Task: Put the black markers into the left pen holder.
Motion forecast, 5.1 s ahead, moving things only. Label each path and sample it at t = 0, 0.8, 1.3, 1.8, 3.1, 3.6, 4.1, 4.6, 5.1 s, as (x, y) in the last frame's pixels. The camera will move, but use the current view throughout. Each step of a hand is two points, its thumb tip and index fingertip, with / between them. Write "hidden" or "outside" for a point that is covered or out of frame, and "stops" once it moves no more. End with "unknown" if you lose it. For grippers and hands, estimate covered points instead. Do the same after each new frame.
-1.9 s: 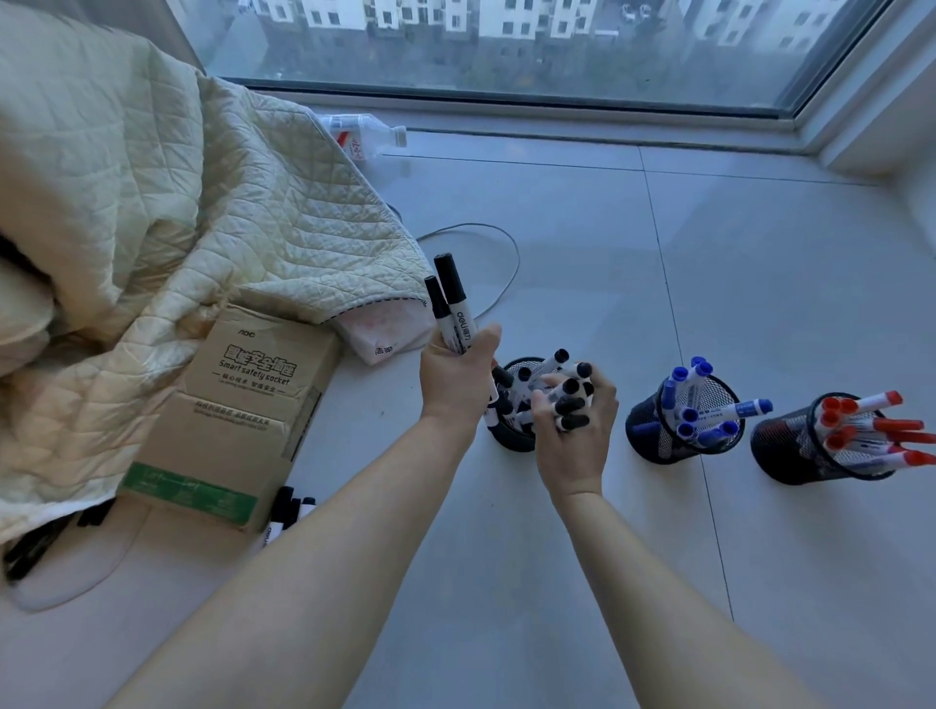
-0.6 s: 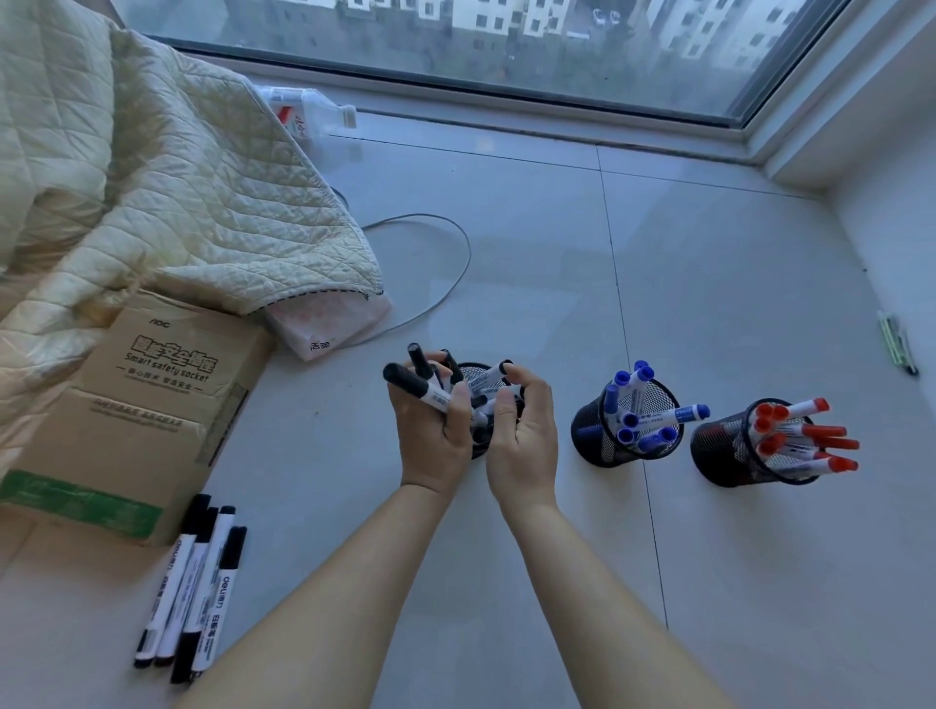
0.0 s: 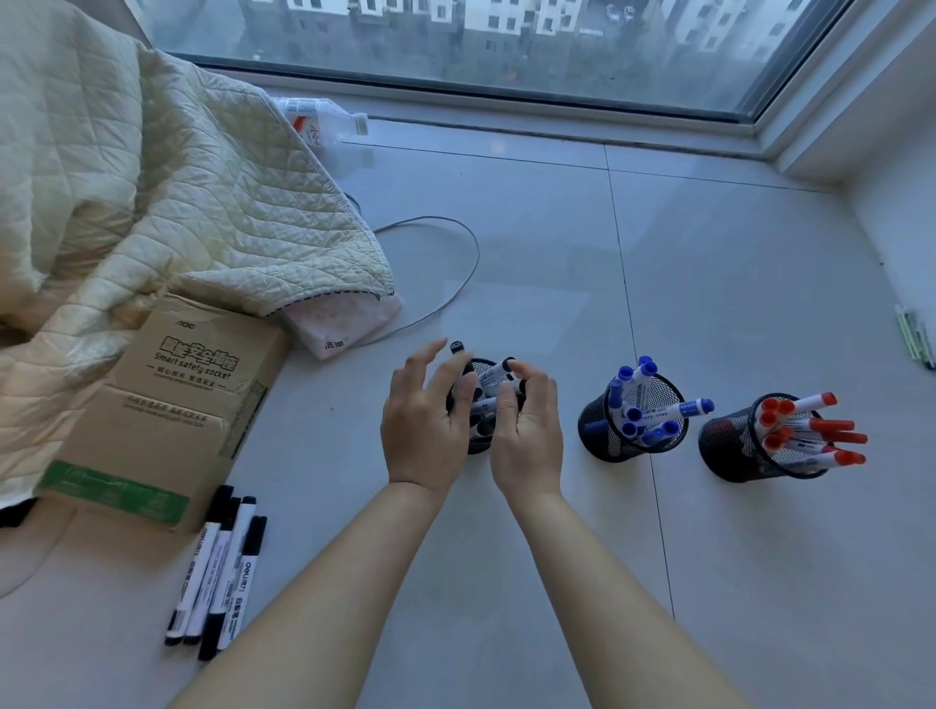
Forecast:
pair of black markers: (202, 566) (202, 566) (193, 553) (223, 563) (389, 361) (405, 367) (440, 370) (447, 389) (444, 427)
pair of black markers: (234, 579) (234, 579) (234, 579) (322, 599) (516, 328) (520, 359) (516, 367) hidden hidden
left hand: (467, 370)/(463, 346) (318, 516)/(326, 496) (215, 550)/(194, 552) (233, 569)/(217, 565) (416, 336)/(423, 391) (419, 339)/(461, 360) (459, 343)/(475, 343) (476, 368)/(476, 350) (463, 414)/(458, 394)
right hand: (507, 380)/(505, 359) (393, 485)/(400, 457) (270, 540)/(294, 539) (318, 560)/(327, 554) (494, 306)/(491, 329) (503, 338)/(504, 357) (507, 342)/(490, 356) (508, 355)/(491, 361) (507, 416)/(501, 398)

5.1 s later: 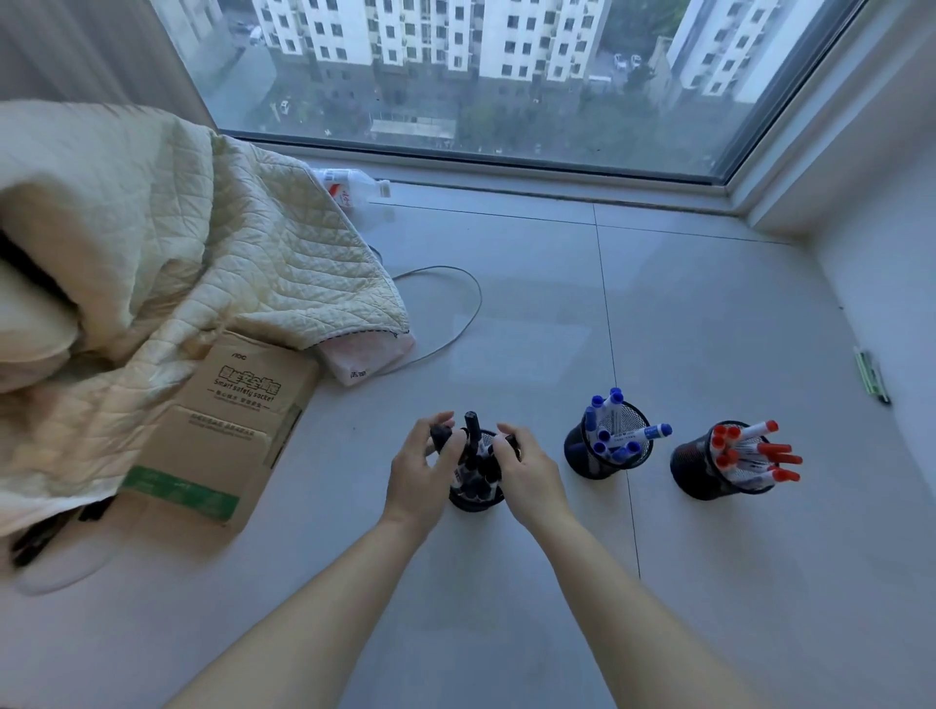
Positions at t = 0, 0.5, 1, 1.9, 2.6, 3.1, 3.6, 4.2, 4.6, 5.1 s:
black marker: hidden hidden (497, 455) (535, 440) (577, 440) (606, 433) (542, 443) (505, 465) hidden hidden
black marker: hidden hidden hidden (456, 454) (424, 437) (378, 424) (365, 422) (408, 427) (426, 426) (440, 441)
left hand: (462, 432)/(458, 416) (456, 453)/(461, 433) (451, 469)/(453, 475) (467, 444)/(463, 445) (391, 419)/(401, 438) (411, 449)/(419, 447) (399, 425)/(412, 438) (426, 421)/(439, 432) (440, 425)/(442, 428) (435, 414)/(430, 416)
right hand: (498, 435)/(495, 421) (492, 453)/(498, 439) (495, 458)/(494, 431) (554, 417)/(559, 418) (579, 457)/(567, 464) (549, 459)/(550, 448) (527, 445)/(520, 443) (505, 460)/(501, 455) (521, 478)/(515, 461) (502, 494)/(498, 482)

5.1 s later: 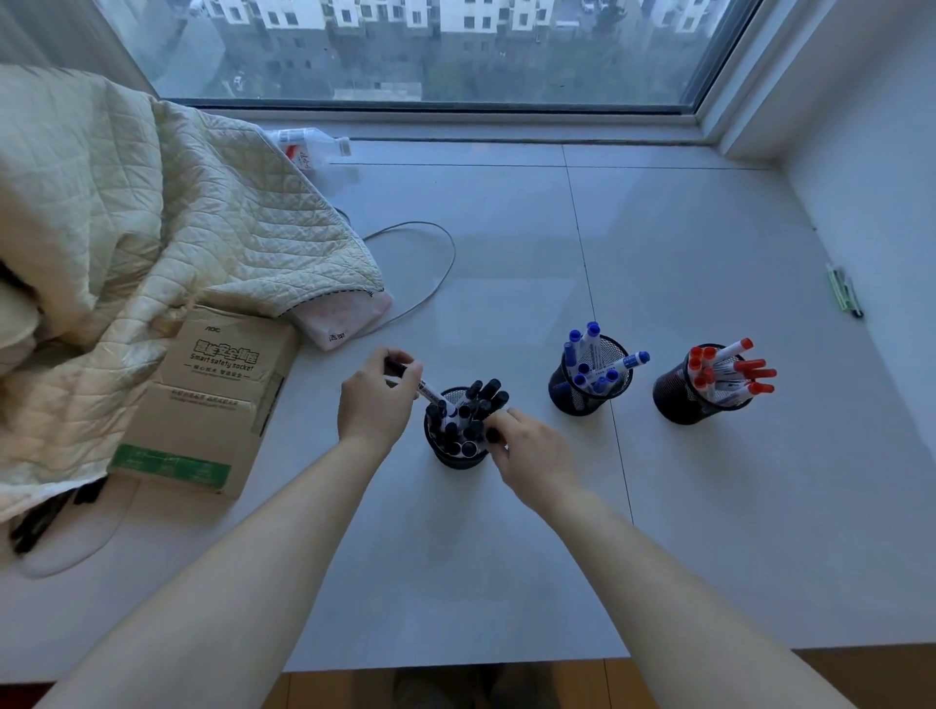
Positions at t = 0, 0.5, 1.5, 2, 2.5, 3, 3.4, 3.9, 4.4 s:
black marker: (421, 387) (441, 412) hidden hidden hidden hidden hidden hidden hidden
black marker: (490, 436) (507, 422) (526, 404) (543, 345) (579, 349) (538, 372) (502, 393) (490, 389) hidden
black marker: hidden hidden (445, 409) (406, 368) (345, 353) (363, 359) (386, 365) (421, 381) (441, 400)
left hand: (413, 361)/(409, 364) (434, 396)/(443, 399) (445, 381)/(438, 384) (349, 351)/(364, 368) (385, 378)/(386, 368) (398, 371)/(408, 369) (406, 363)/(411, 369) (428, 379)/(427, 379) (440, 382)/(424, 374)
right hand: (487, 433)/(483, 423) (505, 420)/(503, 414) (537, 390)/(539, 385) (583, 340)/(588, 350) (526, 375)/(531, 361) (508, 387)/(504, 382) (506, 373)/(507, 370) (496, 368)/(492, 347) (493, 404)/(483, 398)

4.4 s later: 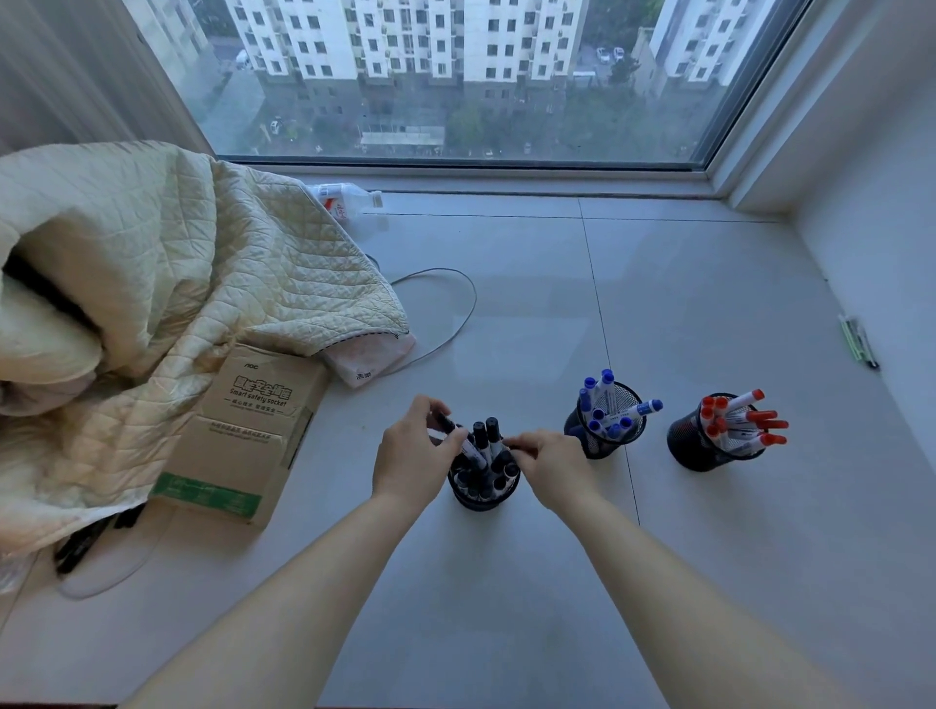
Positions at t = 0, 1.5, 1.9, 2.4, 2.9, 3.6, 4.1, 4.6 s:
black marker: hidden (516, 474) (528, 460) (564, 425) (586, 413) (513, 459) (500, 461) hidden
black marker: hidden hidden (491, 465) (436, 416) (399, 415) (403, 451) (410, 462) (417, 480)
left hand: (462, 426)/(448, 418) (505, 482)/(494, 468) (508, 460)/(491, 455) (398, 409)/(403, 416) (432, 439)/(436, 428) (435, 462)/(441, 459) (427, 460)/(439, 465) (420, 471)/(429, 471)
right hand: (511, 447)/(501, 441) (514, 474)/(514, 466) (532, 447)/(536, 447) (593, 397)/(594, 400) (548, 438)/(549, 429) (512, 450)/(504, 445) (511, 451)/(499, 427) (510, 461)/(497, 447)

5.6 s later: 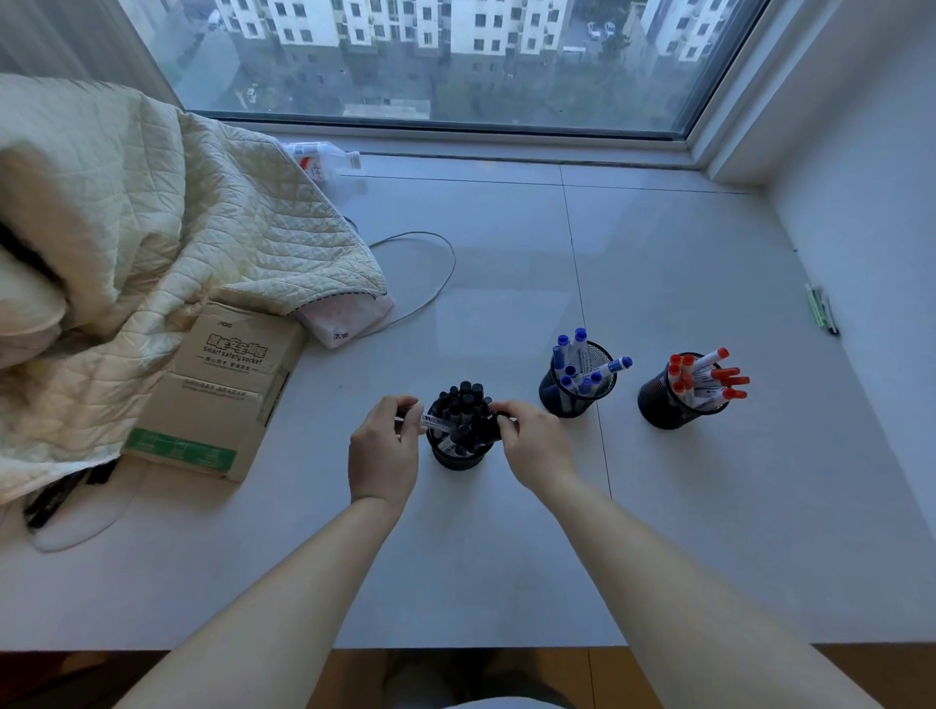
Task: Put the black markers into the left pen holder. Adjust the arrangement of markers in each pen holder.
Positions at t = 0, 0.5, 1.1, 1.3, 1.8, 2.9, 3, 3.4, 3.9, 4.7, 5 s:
mesh pen holder with black markers: (458, 436) (458, 436) (466, 435) (463, 432) (463, 419) (462, 410) stops
mesh pen holder with blue markers: (575, 382) (575, 382) (575, 382) (575, 382) (588, 373) (556, 451) (559, 453) stops
blue marker: hidden hidden hidden hidden hidden (566, 447) (566, 447) (578, 457) (600, 448) (663, 395) (622, 437)
blue marker: hidden hidden hidden hidden hidden hidden hidden (543, 466) (533, 454) (509, 397) (493, 411)
left hand: (414, 405)/(416, 406) (424, 403)/(420, 391) (447, 445)/(430, 401) (480, 459)/(428, 409) (490, 437)/(439, 402) (532, 472)/(523, 451) (535, 471)/(531, 456) (543, 463)/(537, 454) (519, 432)/(510, 440) (516, 419)/(520, 407) (533, 435)/(531, 425)
right hand: (503, 415)/(488, 407) (499, 413)/(493, 410) (506, 402)/(503, 407) (558, 409)/(553, 403) (561, 402)/(600, 340) (540, 468)/(560, 413) (553, 470)/(568, 414) (590, 456)/(585, 446) (597, 434)/(599, 434) (619, 416)/(619, 404) (596, 442)/(593, 443)

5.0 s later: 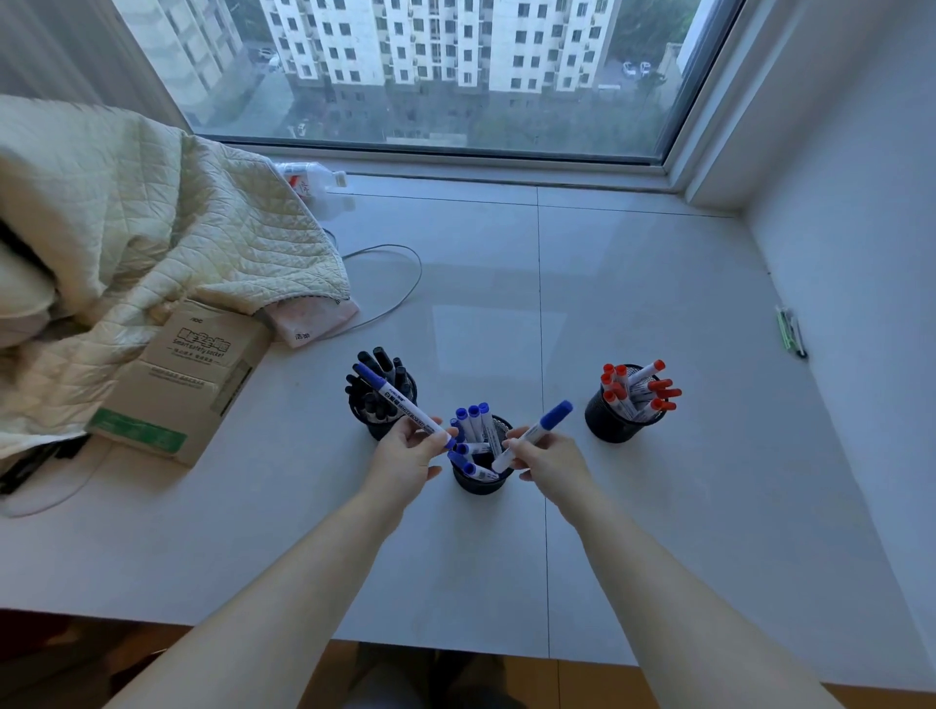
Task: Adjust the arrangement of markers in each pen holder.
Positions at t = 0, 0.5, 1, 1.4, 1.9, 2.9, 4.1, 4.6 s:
blue marker: (531, 437) (514, 447) (497, 456) (503, 454) (503, 451) (489, 457) stops
blue marker: (405, 403) (405, 417) (431, 427) (467, 444) (479, 462) hidden hidden hidden
blue marker: hidden hidden hidden hidden hidden (492, 432) (567, 379) (533, 410)
blue marker: hidden hidden hidden hidden hidden (463, 468) (420, 402) (412, 420)
left hand: (443, 429)/(441, 419) (439, 434)/(429, 422) (447, 428)/(446, 424) (466, 430)/(476, 443) (466, 450)/(470, 449) (465, 467)/(460, 458) (438, 419)/(444, 412) (437, 426)/(444, 431)
right hand: (512, 443)/(506, 442) (519, 436)/(526, 428) (517, 451)/(517, 447) (520, 450)/(518, 445) (522, 446)/(520, 443) (489, 423)/(491, 416) (535, 397)/(535, 391) (509, 425)/(501, 417)

